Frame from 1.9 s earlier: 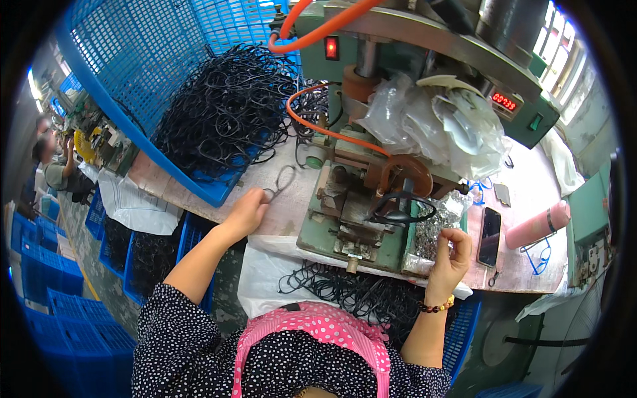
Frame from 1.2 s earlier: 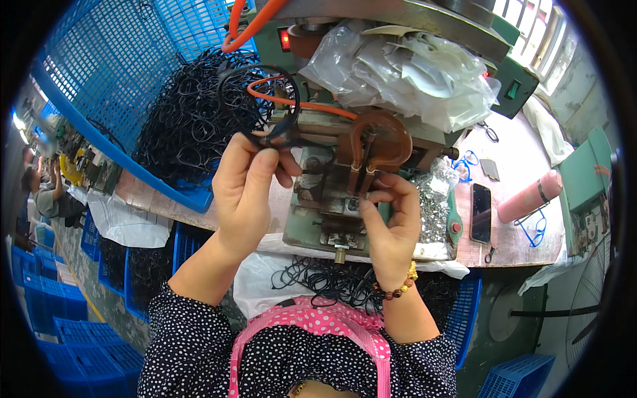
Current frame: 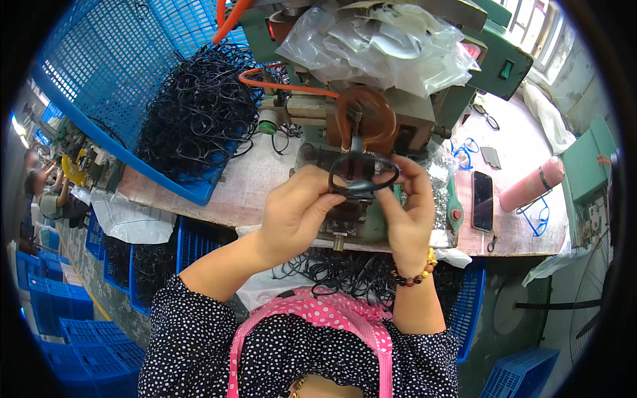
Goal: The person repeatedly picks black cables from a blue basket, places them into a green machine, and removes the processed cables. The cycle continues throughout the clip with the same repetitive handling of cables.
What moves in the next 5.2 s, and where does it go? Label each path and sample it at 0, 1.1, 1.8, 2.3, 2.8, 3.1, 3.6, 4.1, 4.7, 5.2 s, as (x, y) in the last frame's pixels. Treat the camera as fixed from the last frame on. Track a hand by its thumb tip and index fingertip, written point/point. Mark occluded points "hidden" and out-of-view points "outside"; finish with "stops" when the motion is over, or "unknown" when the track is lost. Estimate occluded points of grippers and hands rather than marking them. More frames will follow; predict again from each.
black eyeglass frame: (362, 181) (385, 181) (385, 181) (385, 181) hidden hidden hidden hidden hidden hidden
black eyeglass frame: hidden hidden (225, 122) (235, 155) (253, 159) (271, 129) (284, 142) (364, 178) (381, 169) (378, 174)
black eyeglass frame: hidden hidden hidden (235, 213) (235, 213) (235, 213) (235, 213) (235, 213) (235, 213) (238, 188)
left hand: (334, 196)/(338, 185) (227, 159)/(223, 147) (210, 130)/(212, 116) (225, 164)/(233, 153) (231, 156)/(246, 151) (255, 135)/(267, 125) (278, 154)/(286, 147) (348, 192)/(342, 181) (337, 196)/(332, 185) (246, 195)/(244, 190)
right hand: (379, 188)/(394, 158) (422, 203)/(422, 195) (429, 204)/(429, 197) (427, 207)/(426, 199) (394, 196)/(395, 188) (353, 187)/(373, 161) (350, 185)/(369, 155) (447, 200)/(456, 186) (419, 202)/(420, 199) (421, 205)/(422, 200)

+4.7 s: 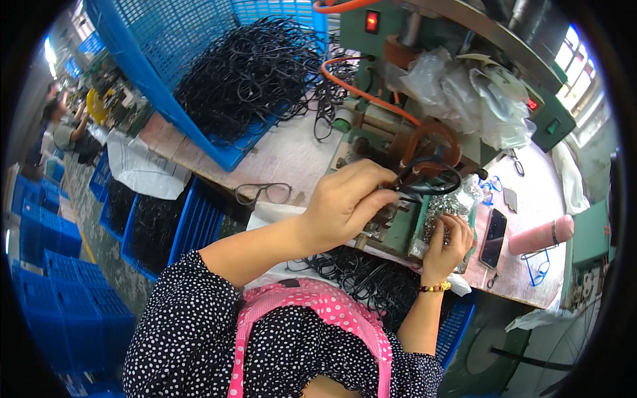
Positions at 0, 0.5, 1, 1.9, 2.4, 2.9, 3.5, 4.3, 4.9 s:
black eyeglass frame: (263, 191) (268, 163) (286, 156) (350, 143) (342, 116) (398, 187) (419, 200) (433, 205) (433, 205)
left hand: (380, 196)/(379, 184) (273, 172)/(273, 167) (271, 169)/(270, 165) (336, 154)/(353, 146) (334, 117)/(349, 118) (381, 195)/(386, 183) (396, 206)/(396, 186) (239, 87)/(243, 77) (250, 62)/(247, 70)
right hand: (442, 223)/(443, 220) (443, 226)/(444, 221) (445, 228)/(446, 223) (434, 209)/(439, 203) (391, 193)/(415, 177) (425, 209)/(437, 190) (438, 235)/(444, 228) (450, 227)/(452, 226) (448, 229)/(449, 222)

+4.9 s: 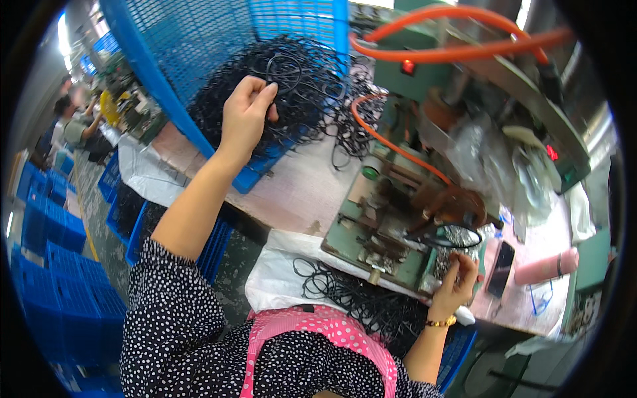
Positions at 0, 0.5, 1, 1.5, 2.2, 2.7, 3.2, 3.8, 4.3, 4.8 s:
black eyeglass frame: (279, 82) (397, 219) (378, 165) (411, 228) (439, 238) (442, 239) (442, 239) (442, 239) hidden hidden
black eyeglass frame: hidden hidden hidden hidden hidden hidden hidden (303, 207) (344, 142) (403, 221)
left hand: (273, 86)/(269, 94) (371, 214)/(386, 204) (362, 170)/(374, 157) (394, 233)/(401, 224) (413, 246)/(419, 231) (329, 145)/(331, 139) (314, 162)/(308, 160) (307, 197)/(301, 202) (364, 159)/(369, 147) (405, 235)/(410, 226)
right hand: (458, 263)/(460, 256) (453, 254)/(457, 247) (414, 235)/(425, 225) (423, 237)/(444, 216) (446, 270)/(453, 262) (459, 264)/(461, 261) (458, 264)/(456, 259) (458, 264)/(461, 259) (413, 234)/(433, 215) (435, 240)/(451, 220)

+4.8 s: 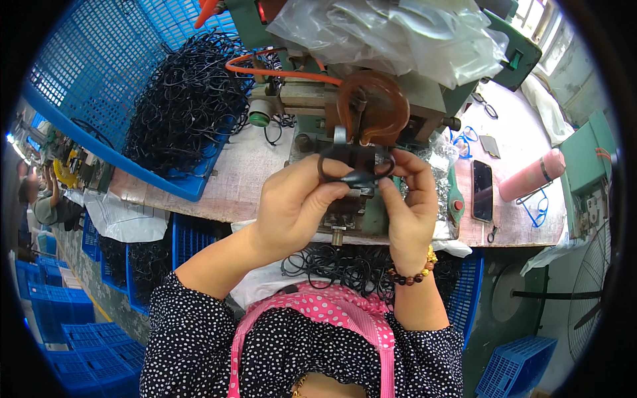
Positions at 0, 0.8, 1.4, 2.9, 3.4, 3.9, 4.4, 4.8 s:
black eyeglass frame: (356, 172) (393, 172) (405, 183) hidden hidden hidden hidden hidden
black eyeglass frame: hidden hidden hidden (160, 98) (167, 112) (267, 124) (355, 175) (360, 173)
left hand: (337, 186)/(340, 174) (348, 192)/(346, 174) (235, 97)/(235, 91) (155, 104)/(160, 105) (150, 102)/(160, 105) (237, 129)/(254, 121) (332, 188)/(333, 175) (346, 185)/(345, 173)
right hand: (383, 180)/(395, 154) (412, 194)/(415, 191) (414, 200)/(419, 195) (419, 196)/(419, 184) (417, 200)/(415, 191) (358, 180)/(376, 148) (370, 186)/(387, 150) (459, 198)/(472, 181)

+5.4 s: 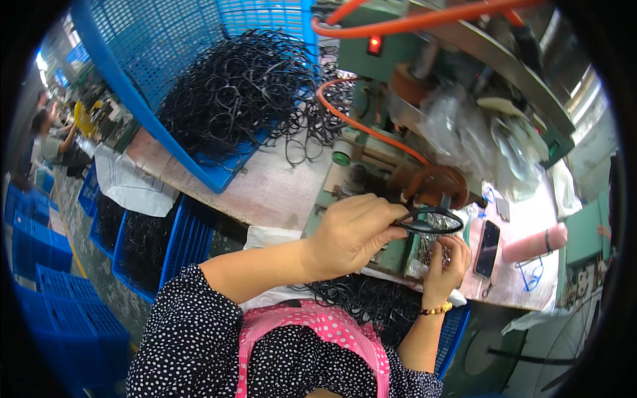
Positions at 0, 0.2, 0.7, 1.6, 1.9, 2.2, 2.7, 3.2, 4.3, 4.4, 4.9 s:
black eyeglass frame: hidden hidden (289, 190) (281, 155) (309, 148) (320, 141) (394, 209) (410, 220) (424, 222) (424, 222) hidden
black eyeglass frame: hidden hidden hidden hidden hidden hidden hidden hidden (268, 143) (265, 147) (341, 206)
left hand: (391, 232)/(396, 212) (326, 182)/(331, 167) (290, 202)/(288, 200) (283, 148)/(280, 143) (308, 152)/(316, 141) (331, 159)/(336, 148) (393, 229)/(391, 216) (400, 236)/(400, 218) (271, 145)/(274, 143) (269, 154)/(276, 148) (336, 210)/(350, 195)
right hand: (438, 246)/(442, 243) (443, 243)/(445, 240) (444, 246)/(447, 242) (445, 247)/(445, 244) (408, 226)/(423, 209) (387, 218)/(418, 189) (455, 240)/(470, 223) (430, 249)/(434, 245) (447, 248)/(446, 243) (447, 249)/(447, 240) (441, 250)/(445, 240)

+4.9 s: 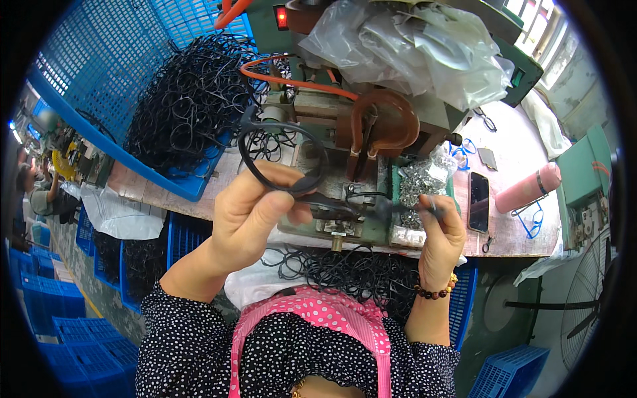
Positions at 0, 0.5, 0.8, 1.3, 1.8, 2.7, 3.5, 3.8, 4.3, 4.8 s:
black eyeglass frame: (307, 187) (273, 126) (330, 182) (366, 185) (407, 185) (407, 185) hidden hidden hidden hidden
black eyeglass frame: hidden hidden hidden hidden hidden (241, 169) (274, 117) (274, 120) (276, 120) (373, 176)
left hand: (278, 190)/(294, 173) (256, 135)/(273, 120) (315, 187)/(326, 174) (355, 200)/(353, 185) (320, 192)/(325, 174) (235, 177)/(235, 172) (252, 132)/(262, 124) (255, 128)/(267, 123) (260, 134)/(268, 128) (346, 194)/(348, 182)
right hand: (420, 211)/(422, 199) (354, 189)/(379, 156) (370, 192)/(389, 156) (447, 209)/(453, 198) (420, 207)/(422, 203) (424, 213)/(424, 206) (378, 188)/(385, 173) (352, 188)/(374, 156) (357, 188)/(379, 149) (435, 198)/(441, 177)

